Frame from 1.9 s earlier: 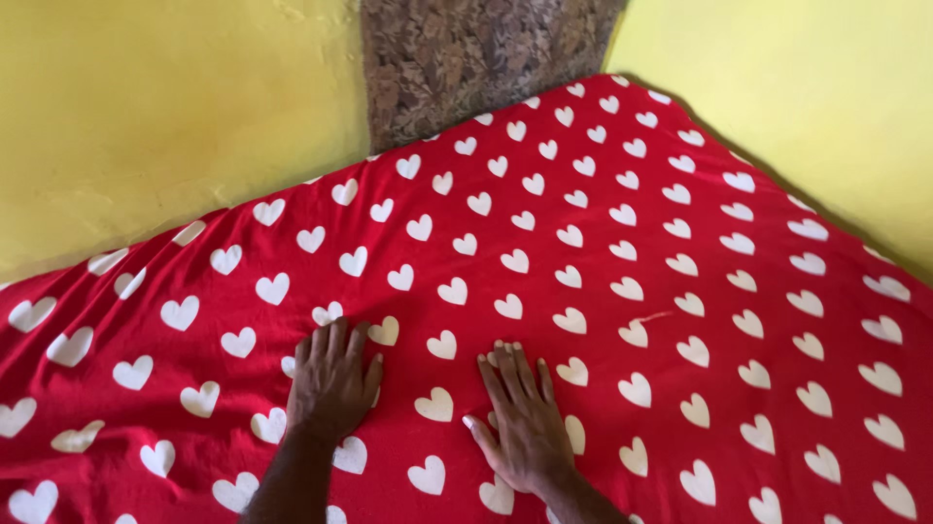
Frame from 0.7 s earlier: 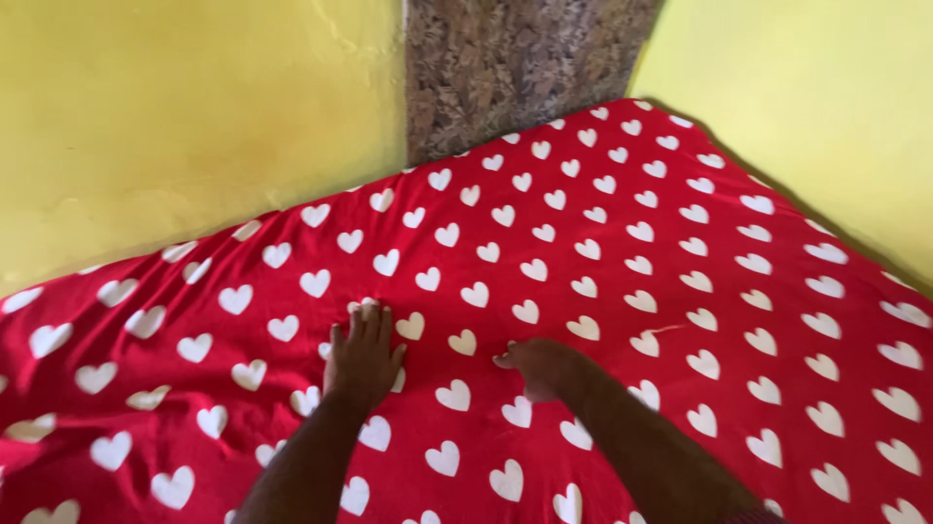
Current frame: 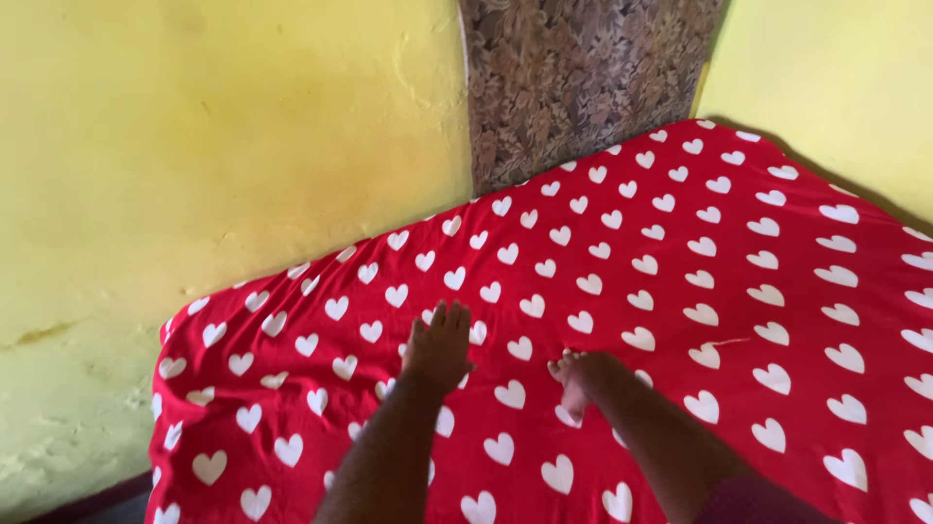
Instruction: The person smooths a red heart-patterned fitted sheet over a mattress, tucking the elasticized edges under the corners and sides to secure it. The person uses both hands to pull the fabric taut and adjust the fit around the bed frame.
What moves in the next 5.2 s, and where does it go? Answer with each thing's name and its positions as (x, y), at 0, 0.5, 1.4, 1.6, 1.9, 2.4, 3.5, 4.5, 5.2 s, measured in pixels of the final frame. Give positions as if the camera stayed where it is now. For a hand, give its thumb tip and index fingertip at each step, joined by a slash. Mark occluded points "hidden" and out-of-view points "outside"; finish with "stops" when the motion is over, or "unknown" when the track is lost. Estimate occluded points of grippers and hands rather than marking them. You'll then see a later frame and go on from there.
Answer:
red fitted sheet with white hearts: (620, 354) (620, 354) (620, 354) (620, 354) (620, 354) (620, 354) (556, 295) (563, 323) (625, 359)
left hand: (474, 370)/(462, 307) (445, 350)/(431, 286) (338, 341)/(316, 302) (312, 346)/(290, 303) (312, 342)/(292, 302) (290, 342)/(278, 315) (226, 273)/(220, 280) (361, 295)/(360, 267) (368, 294)/(367, 259)
right hand: (578, 422)/(552, 361) (522, 335)/(526, 281) (438, 318)/(442, 260) (453, 331)/(459, 275) (476, 339)/(483, 285) (435, 346)/(445, 301) (378, 313)/(390, 275) (367, 320)/(381, 277) (593, 357)/(628, 337)

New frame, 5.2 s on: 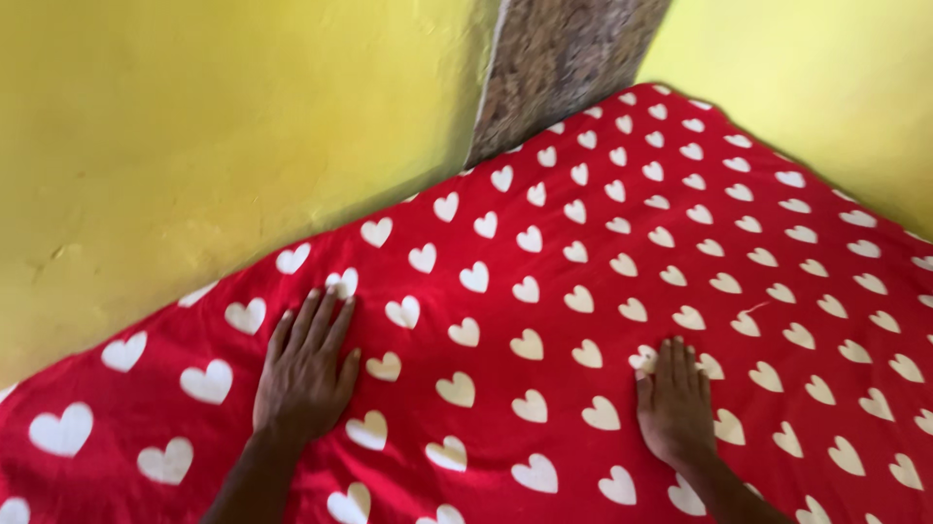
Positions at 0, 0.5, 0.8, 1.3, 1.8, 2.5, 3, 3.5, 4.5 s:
red fitted sheet with white hearts: (583, 342) (613, 327) (628, 327) (606, 307) (641, 311) (647, 330) (675, 336) (678, 348) (681, 350)
left hand: (357, 350)/(346, 295) (362, 342)/(352, 287) (488, 368)/(467, 339) (530, 367)/(498, 323) (528, 367)/(490, 319) (521, 354)/(486, 314) (536, 378)/(536, 348) (565, 394)/(542, 367) (560, 444)/(541, 344)
right hand: (643, 372)/(670, 342) (641, 375)/(673, 344) (633, 372)/(665, 340) (682, 299)/(703, 307) (560, 326)/(549, 300) (588, 373)/(596, 335) (597, 400)/(593, 360) (601, 410)/(595, 366) (629, 431)/(635, 378)

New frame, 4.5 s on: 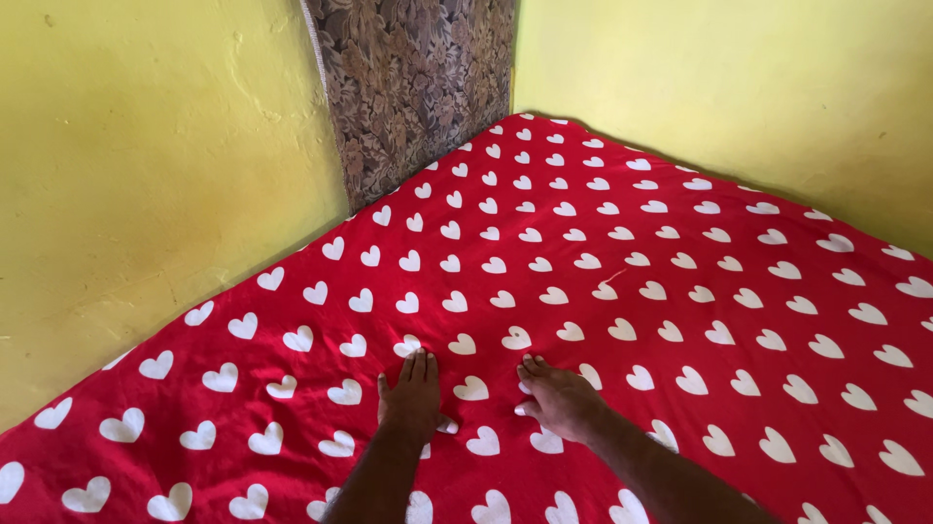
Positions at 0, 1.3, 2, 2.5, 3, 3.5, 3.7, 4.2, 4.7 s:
left hand: (453, 435)/(429, 354) (451, 435)/(427, 355) (465, 417)/(477, 399) (511, 411)/(511, 400) (503, 389)/(499, 387) (485, 371)/(490, 379) (475, 377)/(480, 378) (463, 397)/(466, 404) (427, 419)/(430, 437)
right hand: (518, 413)/(522, 367) (522, 417)/(524, 412) (539, 398)/(541, 397) (546, 417)/(547, 412) (548, 416)/(550, 412) (500, 378)/(500, 378) (489, 386)/(487, 383) (478, 405)/(495, 388) (461, 427)/(479, 414)

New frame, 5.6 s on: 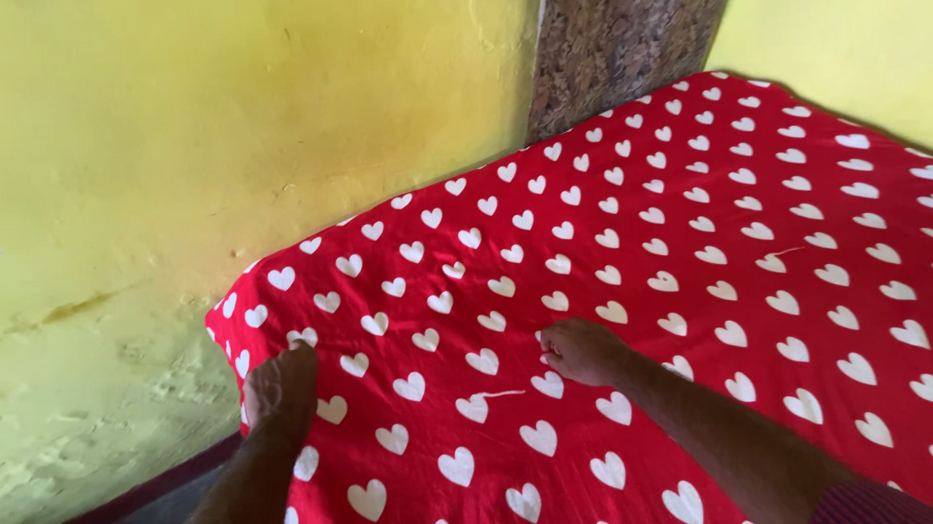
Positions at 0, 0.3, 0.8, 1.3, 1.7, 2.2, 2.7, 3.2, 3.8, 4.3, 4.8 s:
red fitted sheet with white hearts: (649, 306) (640, 315) (666, 309) (670, 294) (705, 293) (678, 291) (678, 290) (694, 295) (693, 309) (694, 311) (671, 314)
left hand: (306, 384)/(297, 350) (279, 405)/(241, 337) (409, 336)/(384, 284) (589, 341)/(567, 295) (598, 346)/(577, 296) (597, 350)/(578, 296) (595, 353)/(575, 296) (580, 345)/(604, 299) (588, 368)/(573, 312) (579, 339)/(575, 277) (558, 345)/(575, 290)
right hand: (545, 360)/(553, 355) (540, 364)/(543, 352) (603, 352)/(611, 304) (724, 377)/(761, 348) (660, 333)/(696, 307) (637, 355)/(666, 317) (695, 350)/(711, 317) (696, 357)/(711, 322) (697, 357)/(720, 319) (718, 362)/(751, 320) (756, 372)/(788, 336)

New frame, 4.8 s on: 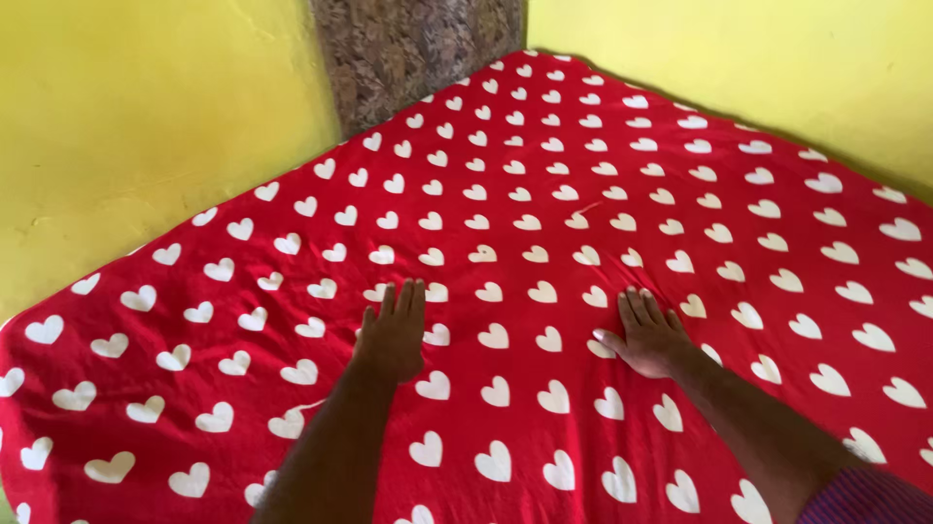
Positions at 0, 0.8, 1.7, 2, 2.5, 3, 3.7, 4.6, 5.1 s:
red fitted sheet with white hearts: (499, 291) (506, 257) (543, 257) (570, 264) (606, 276) (617, 273) (692, 312) outside outside
left hand: (405, 344)/(414, 284) (460, 285)/(458, 251) (471, 286)/(463, 252) (475, 287)/(470, 248) (521, 311)/(519, 275) (522, 315)/(527, 280) (504, 310)/(508, 285) (784, 455)/(780, 411) (804, 450)/(801, 408)
right hand: (598, 331)/(623, 292) (534, 333)/(546, 300) (544, 333)/(554, 297) (550, 331)/(564, 294) (532, 325)/(547, 292) (533, 298)/(550, 270) (873, 467)/(923, 456) (870, 483)/(911, 459) outside

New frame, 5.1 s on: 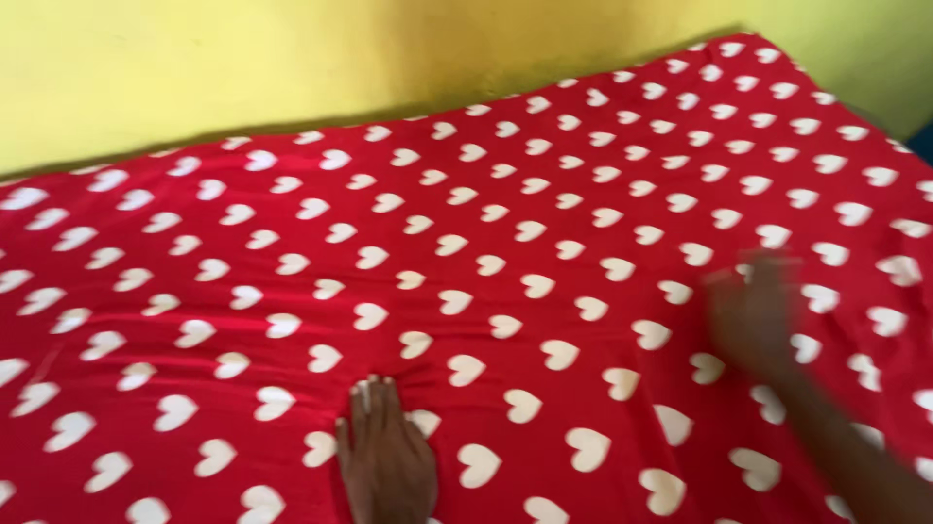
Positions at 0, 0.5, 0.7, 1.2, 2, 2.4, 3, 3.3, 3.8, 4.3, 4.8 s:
red fitted sheet with white hearts: (466, 303) (431, 291) (399, 295) (305, 331) (259, 347) (202, 375) (80, 418) (62, 441) outside outside outside
left hand: (405, 415)/(383, 380) (411, 402)/(389, 364) (409, 394)/(384, 362) (307, 388)/(308, 365) (305, 369)/(303, 327) (109, 466)/(83, 424) (86, 481)/(61, 442) unknown
right hand: (722, 294)/(736, 281) (699, 309)/(736, 278) (487, 369)/(504, 327) (393, 379)/(430, 327) (405, 393)/(429, 340) (413, 389)/(439, 336) (150, 455)/(149, 400) (186, 445)/(208, 398) (192, 488)/(212, 442) (156, 497)/(181, 445) (125, 515)/(158, 456)

